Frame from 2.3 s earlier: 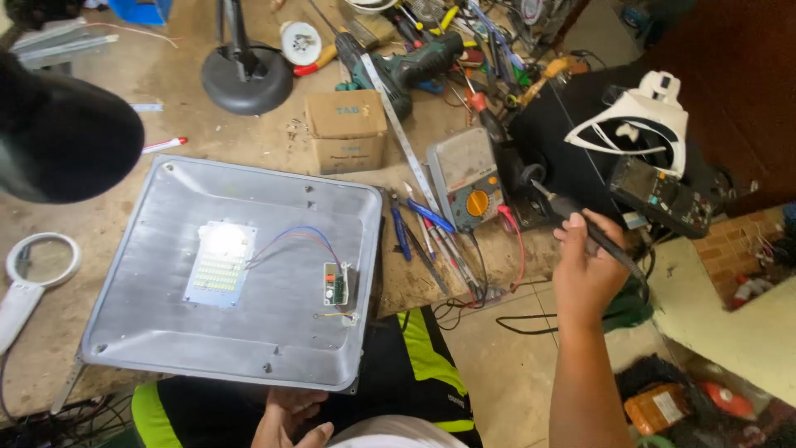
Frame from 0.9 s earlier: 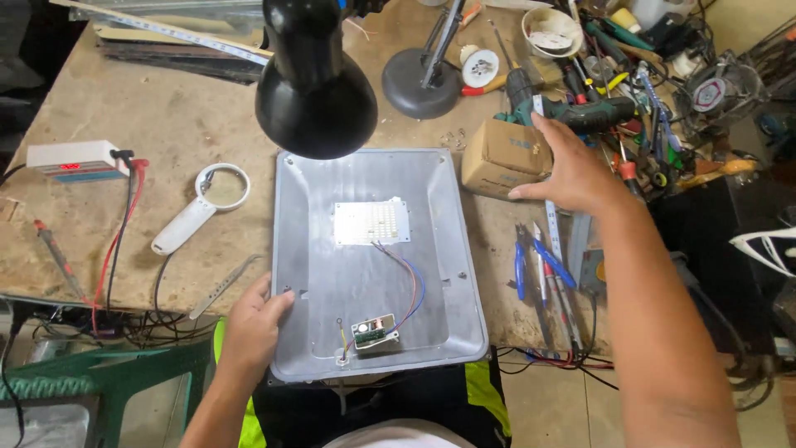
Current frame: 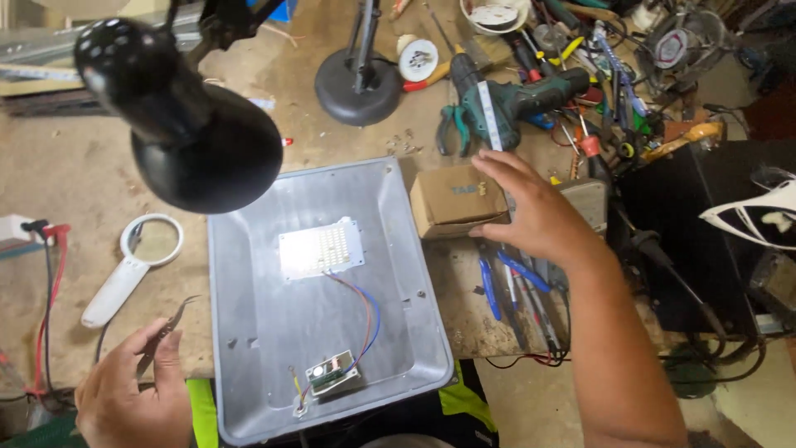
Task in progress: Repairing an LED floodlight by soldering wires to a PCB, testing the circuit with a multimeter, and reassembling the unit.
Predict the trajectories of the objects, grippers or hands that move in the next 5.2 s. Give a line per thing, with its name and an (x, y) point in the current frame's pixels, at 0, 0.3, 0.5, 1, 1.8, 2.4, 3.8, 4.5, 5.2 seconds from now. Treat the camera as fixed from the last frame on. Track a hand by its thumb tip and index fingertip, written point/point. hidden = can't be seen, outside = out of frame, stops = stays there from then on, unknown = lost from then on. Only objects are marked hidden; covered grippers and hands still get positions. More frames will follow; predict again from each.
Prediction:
curved metal tweezers: (164, 331) (399, 238) (453, 202) (465, 190) stops
left hand: (173, 323)/(159, 326) (378, 253)/(384, 239) (431, 211)/(440, 200) (443, 208)/(450, 194) stops
right hand: (476, 234)/(474, 158) (480, 241)/(505, 194) (479, 233)/(495, 196) (481, 236)/(495, 197) (476, 237)/(488, 194) (476, 235)/(483, 197) (476, 236)/(486, 198) (476, 238)/(485, 199) (586, 286)/(592, 275)

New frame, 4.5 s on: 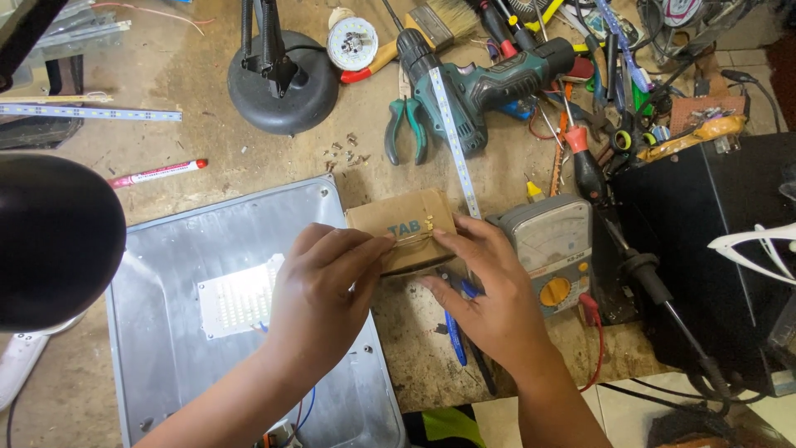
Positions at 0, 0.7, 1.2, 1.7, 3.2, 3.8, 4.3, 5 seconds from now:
black soldering iron: (649, 286) (649, 286) (667, 290) hidden (258, 343) stops
curved metal tweezers: (398, 241) (399, 244) (251, 357) (158, 329) hidden hidden hidden hidden
left hand: (381, 257)/(390, 241) (379, 258)/(386, 246) (231, 368)/(233, 364) (143, 345)/(149, 331) (151, 313)/(149, 332) (151, 311)/(152, 327) (145, 310)/(144, 329) (146, 310)/(142, 333)
right hand: (428, 284)/(437, 235) (565, 332)/(574, 318) (702, 308)/(699, 285) outside/(706, 365) (267, 345)/(275, 328) stops

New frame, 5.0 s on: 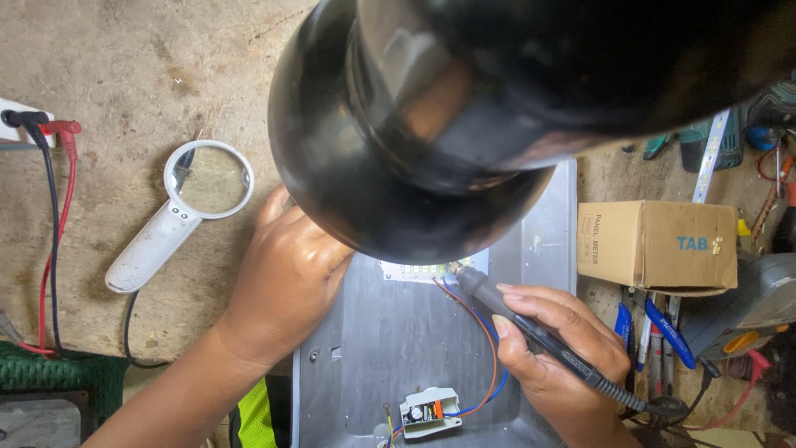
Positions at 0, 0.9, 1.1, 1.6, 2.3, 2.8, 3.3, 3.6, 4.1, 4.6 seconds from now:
black soldering iron: (520, 324) (519, 323) (519, 323) (518, 323) (517, 322) (558, 317) (540, 306) (539, 305) (538, 304) (547, 305)
left hand: (344, 231)/(339, 258) (345, 231)/(343, 258) (346, 234)/(345, 257) (348, 231)/(350, 253) (346, 231)/(354, 250) (346, 230)/(367, 243) (351, 232)/(378, 235) stops
right hand: (501, 319)/(509, 304) (502, 319)/(511, 305) (499, 320)/(510, 304) (495, 323)/(508, 305) (496, 321)/(509, 304) (532, 316)/(546, 286) (513, 304)/(525, 285) (507, 300)/(517, 283) (506, 298)/(517, 282) (521, 302)/(534, 283)

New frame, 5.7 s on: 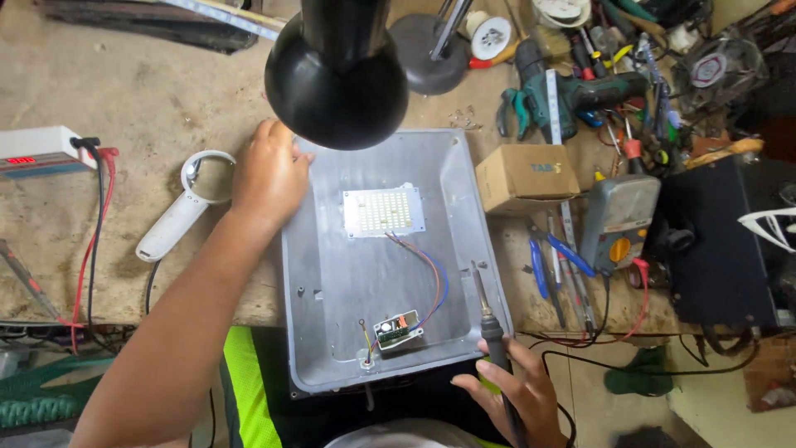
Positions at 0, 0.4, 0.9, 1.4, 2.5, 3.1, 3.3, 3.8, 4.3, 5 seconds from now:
grey floodlight housing with LED board: (391, 256) (401, 251) (411, 249) (417, 242) stops
black soldering iron: (495, 342) (553, 292) (579, 221) (518, 350) (578, 335) (449, 323) (409, 324) (403, 320) stops
curved metal tweezers: hidden (244, 173) (240, 267) (229, 243) (221, 258) stops
thin solder wire: hidden hidden hidden hidden hidden (339, 245) (347, 255) (357, 255) stops
left hand: (306, 156)/(291, 149) (258, 196)/(240, 208) (271, 277)/(242, 315) (232, 258)/(216, 247) (374, 419)/(363, 418) (331, 253)/(333, 249) (340, 260)/(342, 258) (349, 259)/(340, 267) (339, 257)/(343, 268) (338, 259)/(340, 272)
right hand: (461, 382)/(482, 364) (513, 308)/(535, 308) (538, 239)/(556, 240) (460, 380)/(502, 369) (570, 361)/(585, 338) (445, 329)/(453, 323) (404, 335)/(410, 324) (401, 329)/(403, 319) stops

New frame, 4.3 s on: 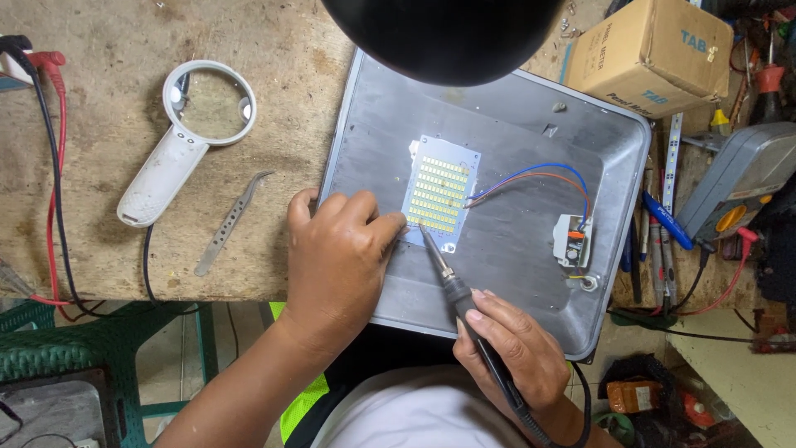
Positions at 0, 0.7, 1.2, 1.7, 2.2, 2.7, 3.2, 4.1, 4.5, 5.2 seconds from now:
grey floodlight housing with LED board: (483, 204) (483, 204) (483, 204) (483, 204) (483, 204) (483, 204) (483, 204) (475, 216) (476, 219) (446, 182)
black soldering iron: (466, 311) (465, 311) (465, 310) (465, 311) (466, 312) (465, 311) (525, 331) outside outside outside
left hand: (386, 228)/(390, 242) (384, 229)/(385, 245) (386, 229)/(387, 245) (389, 229)/(388, 244) (396, 232)/(397, 228) (402, 233)/(395, 237) (381, 254)/(382, 247) (503, 336)/(462, 336) (493, 330)/(455, 306) (338, 239)/(313, 195)
right hand: (461, 322)/(471, 314) (457, 323)/(471, 312) (456, 324)/(472, 312) (455, 323)/(472, 312) (457, 324)/(471, 314) (456, 324)/(470, 313) (519, 355)/(545, 339) outside outside (709, 278)/(716, 265)

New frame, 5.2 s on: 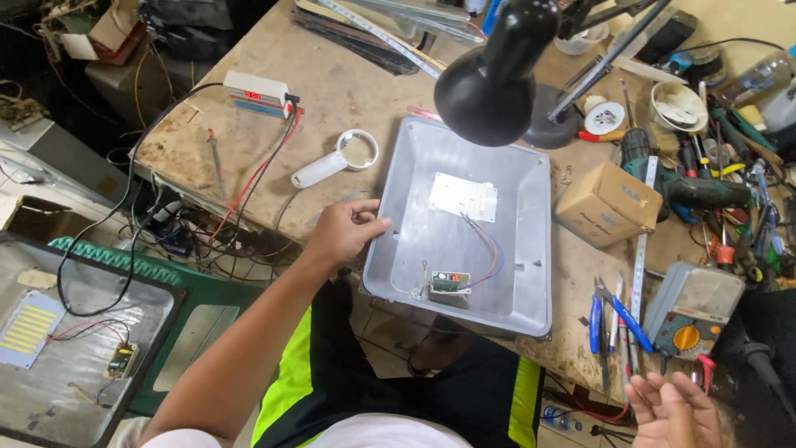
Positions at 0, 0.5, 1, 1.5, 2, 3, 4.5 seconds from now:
white magnifying glass: (336, 161) (336, 161) (336, 161) (336, 161) (347, 154) (376, 135) (376, 135)
test probe with red lead: (215, 159) (209, 155) (132, 194) outside (112, 296) (219, 266) (420, 146)
test probe with black lead: hidden hidden hidden hidden hidden (299, 189) (510, 198)
left hand: (391, 224)/(384, 205) (236, 167)/(206, 167) (161, 212)/(157, 216) outside (165, 301)/(167, 297) (280, 269)/(254, 290) (432, 161)/(433, 163)
right hand: (668, 390)/(675, 381) (541, 347)/(546, 340) (389, 365)/(390, 353) (305, 373)/(304, 351) (305, 183)/(307, 186) (315, 184)/(312, 178) (486, 193)/(484, 188)

